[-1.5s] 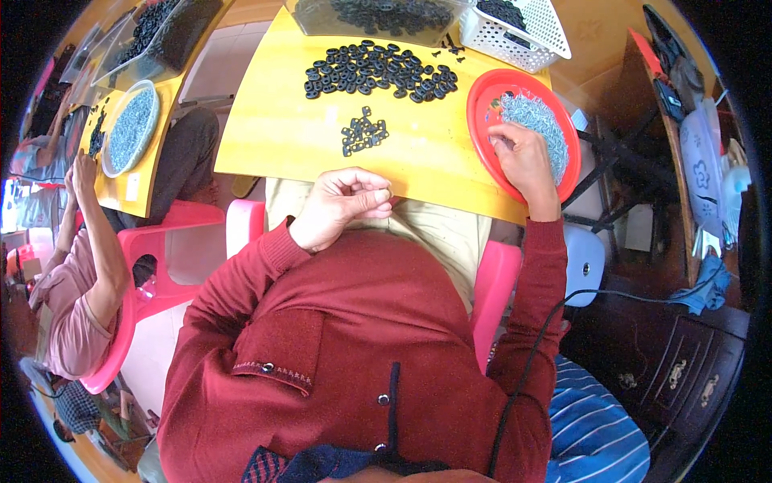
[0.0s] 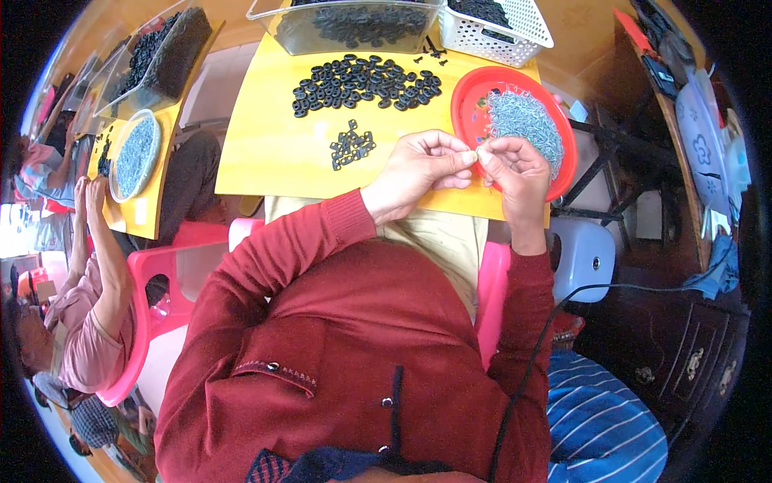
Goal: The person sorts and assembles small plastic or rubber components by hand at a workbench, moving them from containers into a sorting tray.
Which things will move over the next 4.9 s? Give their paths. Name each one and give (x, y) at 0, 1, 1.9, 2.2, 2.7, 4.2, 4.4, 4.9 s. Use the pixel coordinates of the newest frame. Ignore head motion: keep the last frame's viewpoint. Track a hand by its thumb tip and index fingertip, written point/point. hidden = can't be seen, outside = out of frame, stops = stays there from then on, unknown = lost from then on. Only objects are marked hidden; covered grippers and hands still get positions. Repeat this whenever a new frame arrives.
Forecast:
small black plastic insert: hidden hidden hidden (456, 159) (446, 164) (442, 166) stops
small metal spring: (475, 152) (478, 160) (466, 161) (461, 161) (450, 165) (446, 167) stops
left hand: (466, 154)/(467, 153) (475, 151)/(476, 155) (463, 175)/(462, 173) (449, 162)/(458, 154) (436, 165)/(449, 156) (430, 168)/(441, 160) (428, 167)/(439, 159) (425, 167)/(434, 159)
right hand: (487, 153)/(491, 146) (492, 160)/(495, 145) (473, 166)/(468, 169) (471, 160)/(461, 162) (462, 161)/(452, 164) (456, 163)/(447, 167) stops

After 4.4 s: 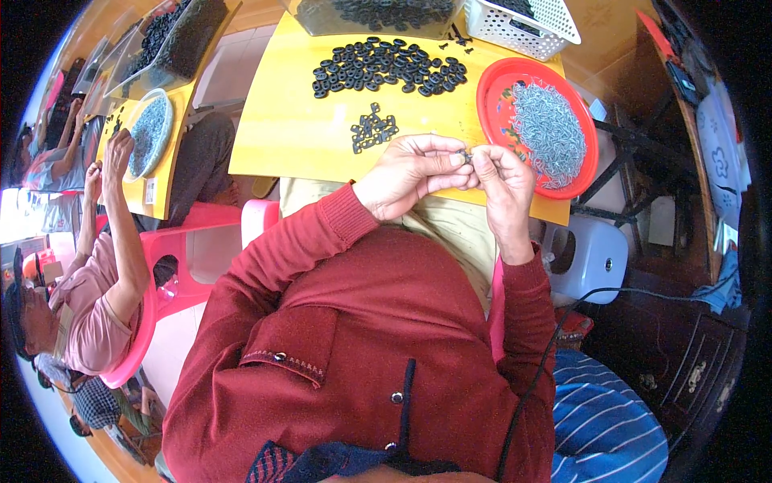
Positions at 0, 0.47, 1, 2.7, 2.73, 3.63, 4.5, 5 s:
small black plastic insert: (466, 156) (461, 155) (462, 158) (455, 159) (455, 160) (451, 161) stops
small metal spring: (469, 157) (468, 156) (466, 159) (459, 160) (459, 161) (455, 162) stops
left hand: (453, 156)/(464, 148) (450, 155)/(459, 147) (451, 158)/(461, 152) (446, 161)/(453, 151) stops
right hand: (481, 154)/(472, 157) (480, 152)/(472, 155) (477, 155)/(469, 158) (469, 159)/(460, 166) stops

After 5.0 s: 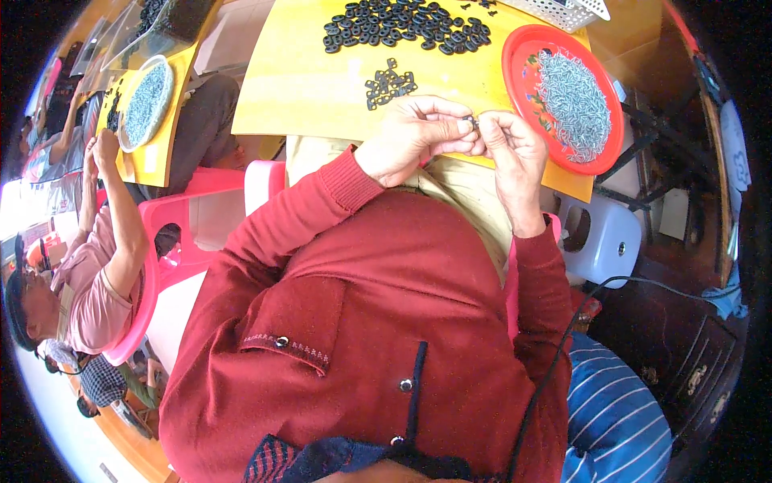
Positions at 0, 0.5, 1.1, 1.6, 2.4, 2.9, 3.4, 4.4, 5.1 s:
small black plastic insert: (470, 121) (470, 120) (468, 124) (471, 125) (467, 128) (467, 126) (462, 126) (416, 133) (416, 133)
small metal spring: (475, 124) (475, 124) hidden hidden hidden hidden hidden (423, 133) (421, 133)
left hand: (461, 123)/(468, 112) (463, 125)/(470, 114) (463, 128)/(469, 119) (463, 128)/(470, 117) (460, 130)/(466, 119) (457, 127)/(462, 117) (453, 129)/(459, 118) (409, 137)/(414, 128) (408, 138)/(413, 128)
right hand: (488, 120)/(478, 126) (487, 120)/(479, 124) (482, 124)/(476, 128) (485, 124)/(474, 130) (478, 128)/(471, 132) (483, 126)/(468, 124) (473, 128)/(465, 128) (455, 96)/(452, 80) (451, 69)/(457, 65)

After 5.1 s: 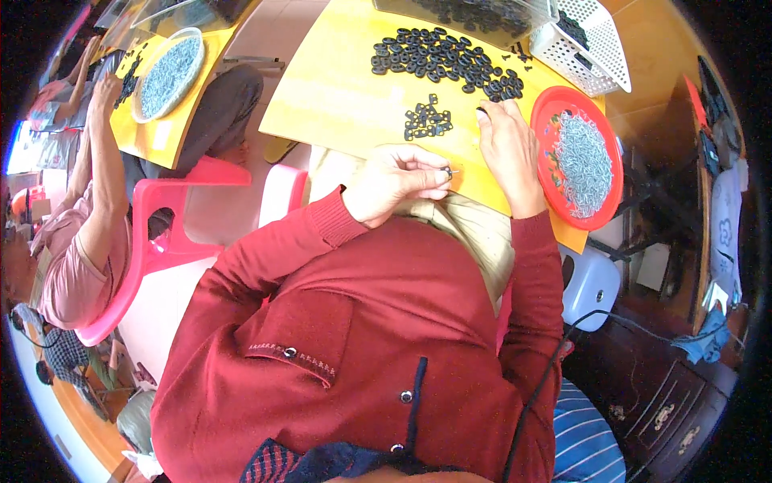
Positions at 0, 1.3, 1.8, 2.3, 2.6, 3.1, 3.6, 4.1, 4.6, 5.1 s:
black oval plastic housing: (480, 110) (484, 136) (484, 140) (484, 144) (485, 147) (485, 150) (470, 156) (472, 158) (474, 155) (467, 157)
right hand: (485, 116)/(490, 112) (489, 141)/(488, 129) (486, 154)/(485, 146) (487, 151)/(489, 137) (489, 155)/(491, 148) (484, 161)/(485, 142) (467, 169)/(467, 149) (469, 169)/(467, 149) (472, 164)/(468, 149) (464, 170)/(463, 150)

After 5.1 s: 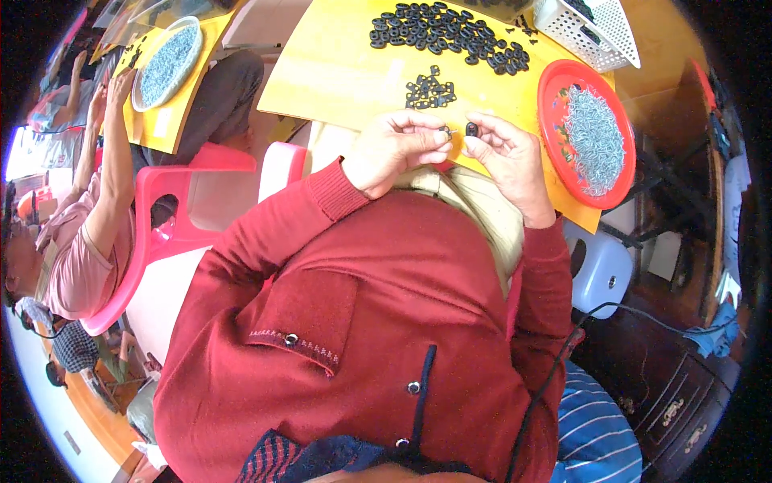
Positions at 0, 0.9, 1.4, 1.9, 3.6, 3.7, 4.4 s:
black oval plastic housing: (472, 129) (465, 131) (463, 134) (458, 136) stops
right hand: (469, 142)/(467, 122) (468, 144)/(463, 124) (466, 147)/(460, 126) (462, 149)/(456, 126) stops

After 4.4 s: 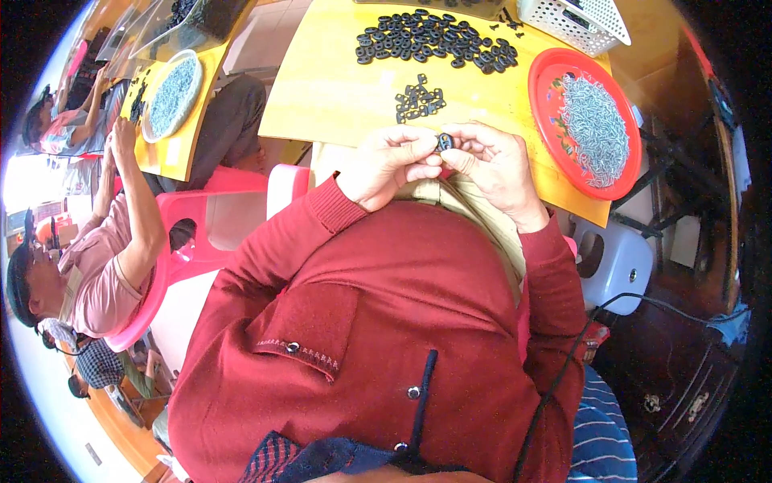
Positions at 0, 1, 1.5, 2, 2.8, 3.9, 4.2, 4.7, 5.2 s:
black oval plastic housing: (444, 142) (446, 140) (446, 140) (446, 140) (446, 143) (446, 146) (445, 148) (446, 152) (565, 66)
left hand: (425, 142)/(436, 140) (425, 142)/(436, 138) (426, 140)/(435, 137) (426, 140)/(435, 136) (431, 143)/(440, 140) (428, 145)/(433, 141) (430, 146)/(432, 144) (432, 153)/(429, 150) (438, 156)/(443, 158)
right hand: (448, 153)/(443, 137) (449, 152)/(444, 130) (449, 153)/(444, 133) (448, 151)/(444, 133) (450, 155)/(445, 139) (447, 157)/(444, 141) (445, 161)/(442, 142) (445, 169)/(443, 147) (560, 76)/(564, 63)

